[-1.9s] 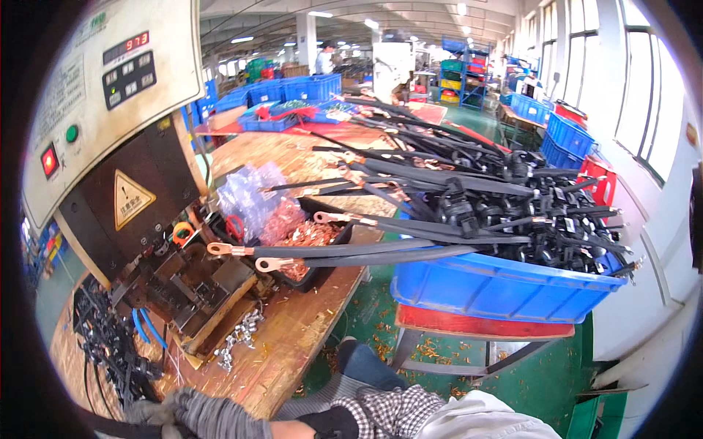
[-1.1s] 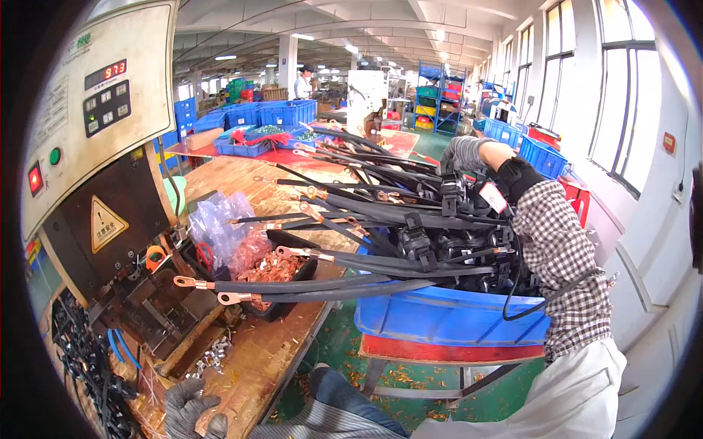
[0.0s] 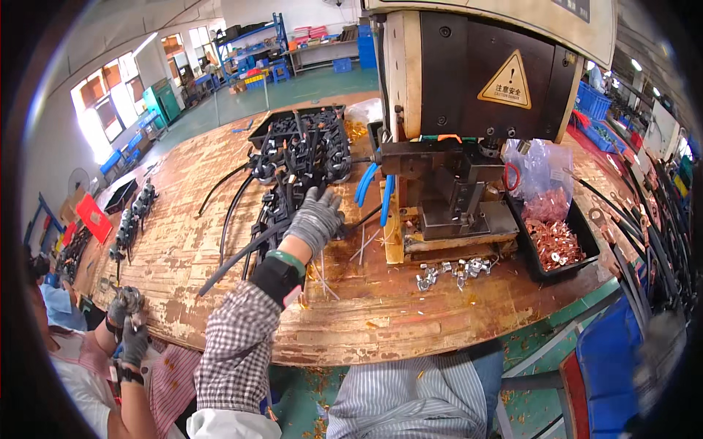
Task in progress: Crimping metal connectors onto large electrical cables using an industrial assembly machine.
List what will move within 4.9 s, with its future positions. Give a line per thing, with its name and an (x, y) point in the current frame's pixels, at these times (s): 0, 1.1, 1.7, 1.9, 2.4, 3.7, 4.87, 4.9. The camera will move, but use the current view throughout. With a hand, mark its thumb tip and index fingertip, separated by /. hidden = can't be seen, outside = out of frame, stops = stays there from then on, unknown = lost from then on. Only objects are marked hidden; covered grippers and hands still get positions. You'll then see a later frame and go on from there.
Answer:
black cable assembly with clamp: (281, 228) (349, 299) (343, 302) (350, 295) (350, 294) (355, 291) stops
small silver terminal: hidden hidden hidden hidden hidden (438, 307) (427, 322) (427, 322)
left hand: (331, 221)/(337, 213) (416, 351)/(430, 318) (415, 331)/(419, 318) (429, 334)/(433, 321) (433, 324)/(435, 315) (425, 308)/(426, 300) (392, 314)/(391, 302) (365, 306)/(362, 303)
right hand: (611, 392)/(617, 367) (419, 341)/(420, 334) (440, 316)/(445, 318) (478, 275)/(483, 269) (484, 286)/(482, 273) (452, 308)/(453, 307) (440, 322)/(439, 317) (439, 323)/(437, 318)

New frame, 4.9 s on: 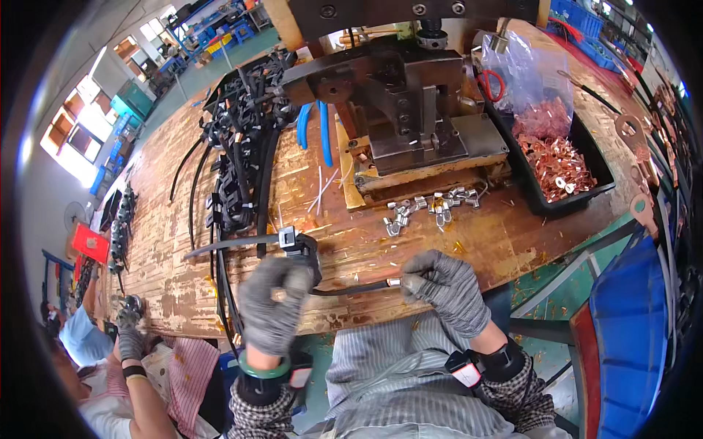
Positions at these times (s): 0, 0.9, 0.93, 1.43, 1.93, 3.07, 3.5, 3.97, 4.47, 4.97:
black cable assembly with clamp: (303, 255) (277, 196) (279, 187) (286, 153) (286, 149) (236, 180) (282, 277) (198, 280) (211, 278) (215, 267)
small silver terminal: (393, 282) (431, 198) (430, 187) (417, 147) (414, 135) (388, 194) hidden hidden hidden hidden
left hand: (310, 275)/(308, 270) (316, 212)/(279, 177) (316, 203)/(281, 170) (321, 169)/(281, 137) (326, 169)/(288, 138) (274, 181)/(248, 151) (262, 322)/(255, 285) (195, 268)/(188, 260) (385, 301)/(391, 270) (394, 277)/(401, 263)
right hand: (408, 282)/(407, 274) (451, 193)/(446, 189) (451, 183)/(445, 179) (437, 140)/(432, 136) (425, 130)/(423, 126) (473, 247)/(467, 238) (286, 404)/(262, 378) (388, 297)/(382, 283) (396, 288)/(392, 279) (553, 184)/(557, 169)

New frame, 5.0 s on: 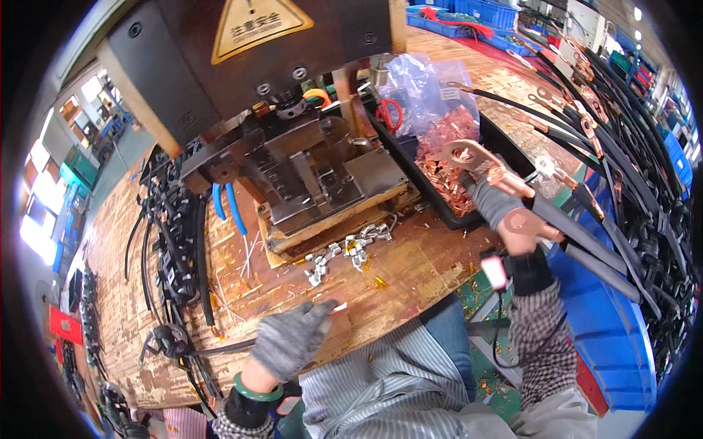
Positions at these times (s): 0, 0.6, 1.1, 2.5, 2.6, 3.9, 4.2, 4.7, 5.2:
black cable assembly with clamp: (171, 341) (167, 347) (167, 347) (174, 357) (172, 364) (141, 279) (160, 300) (263, 247) (274, 226)
copper ring lug: hidden hidden (343, 298) (358, 290) (359, 292) (329, 242) (324, 245) (319, 231) (317, 208)
left hand: (322, 323)/(326, 308) (312, 329)/(305, 296) (295, 326)/(301, 314) (273, 342)/(267, 332) (278, 337)/(275, 325) (153, 283)/(135, 275) (200, 277)/(179, 249) (263, 258)/(257, 258) (262, 237)/(254, 243)
right hand: (470, 191)/(470, 176) (455, 187)/(448, 184) (351, 291)/(345, 292) (363, 289)/(355, 287) (365, 285)/(358, 283) (331, 241)/(327, 236) (327, 242)/(324, 242) (331, 226)/(325, 222) (336, 199)/(321, 191)

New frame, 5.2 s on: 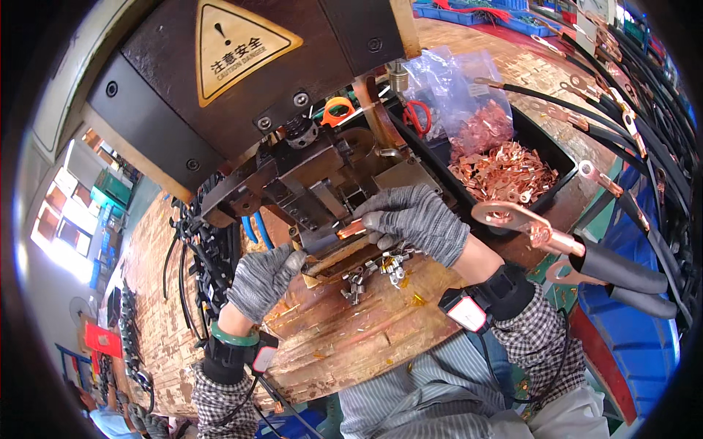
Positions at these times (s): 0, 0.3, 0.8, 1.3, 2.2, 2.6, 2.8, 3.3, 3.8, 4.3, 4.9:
black cable assembly with clamp: (310, 247) (312, 262) (309, 245) (304, 234) (298, 238) (297, 241) (307, 295) (239, 396) (251, 414) outside hidden
copper ring lug: (354, 228) (358, 245) (354, 224) (349, 208) (345, 204) (346, 208) (361, 281) (412, 309) hidden hidden hidden
left hand: (299, 257)/(291, 261) (303, 271)/(299, 271) (295, 258)/(291, 261) (289, 250)/(285, 246) (285, 250)/(284, 243) (283, 255)/(283, 254) (304, 311)/(299, 307) (266, 400)/(241, 377) (252, 368)/(233, 350) outside (402, 415)/(411, 397)
right hand: (373, 218)/(357, 209) (376, 234)/(370, 208) (371, 212)/(365, 204) (358, 195)/(356, 193) (393, 161)/(390, 165) (437, 182)/(429, 189) (389, 324)/(374, 302) (369, 344)/(362, 332) (383, 353)/(360, 342) outside unknown

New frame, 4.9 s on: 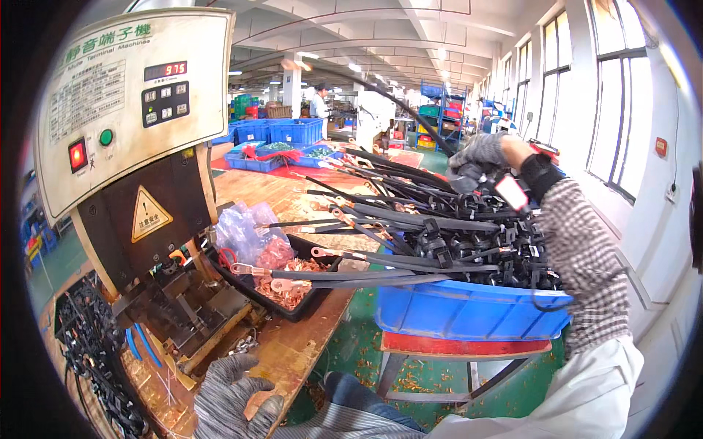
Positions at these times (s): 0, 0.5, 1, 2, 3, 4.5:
black cable assembly with clamp: hidden hidden (114, 405) outside (188, 421) (187, 418)
left hand: (267, 395)/(261, 376) (250, 428)/(240, 413) (142, 423)/(133, 408) outside (240, 414)/(236, 406) (235, 386)/(229, 378)
right hand: (447, 166)/(452, 174) (423, 201)/(428, 189) (366, 352)/(339, 345) (269, 428)/(252, 423) (251, 410)/(246, 410) (255, 376)/(247, 374)

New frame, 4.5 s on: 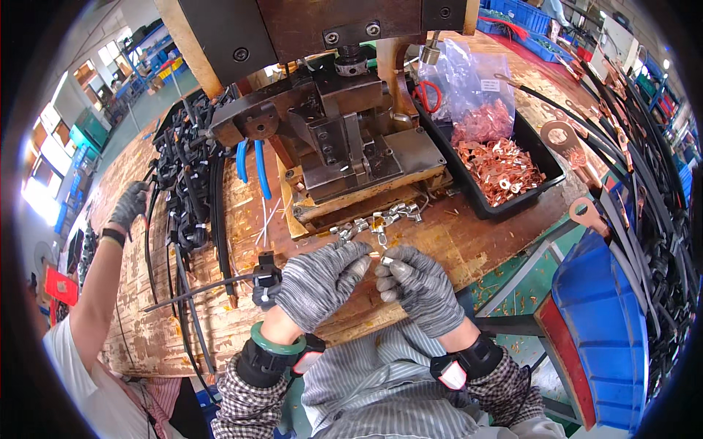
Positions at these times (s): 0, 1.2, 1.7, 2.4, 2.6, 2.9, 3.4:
black cable assembly with clamp: (266, 281) (267, 284) (266, 286) (234, 233) (230, 230) (224, 225) (222, 223)
small silver terminal: (387, 260) (378, 263) (373, 260) (366, 175) (358, 169) (356, 158) (355, 155)
left hand: (360, 266)/(358, 249) (367, 275)/(367, 254) (290, 313)/(252, 289) (258, 239)/(228, 211) (249, 233)/(224, 208) (242, 227)/(217, 206) (239, 223)/(219, 203)
right hand: (395, 266)/(385, 255) (390, 264)/(384, 256) (386, 260)/(376, 254) (384, 168)/(379, 163) (383, 159)/(374, 154) (370, 153)/(363, 149) (364, 151)/(361, 146)

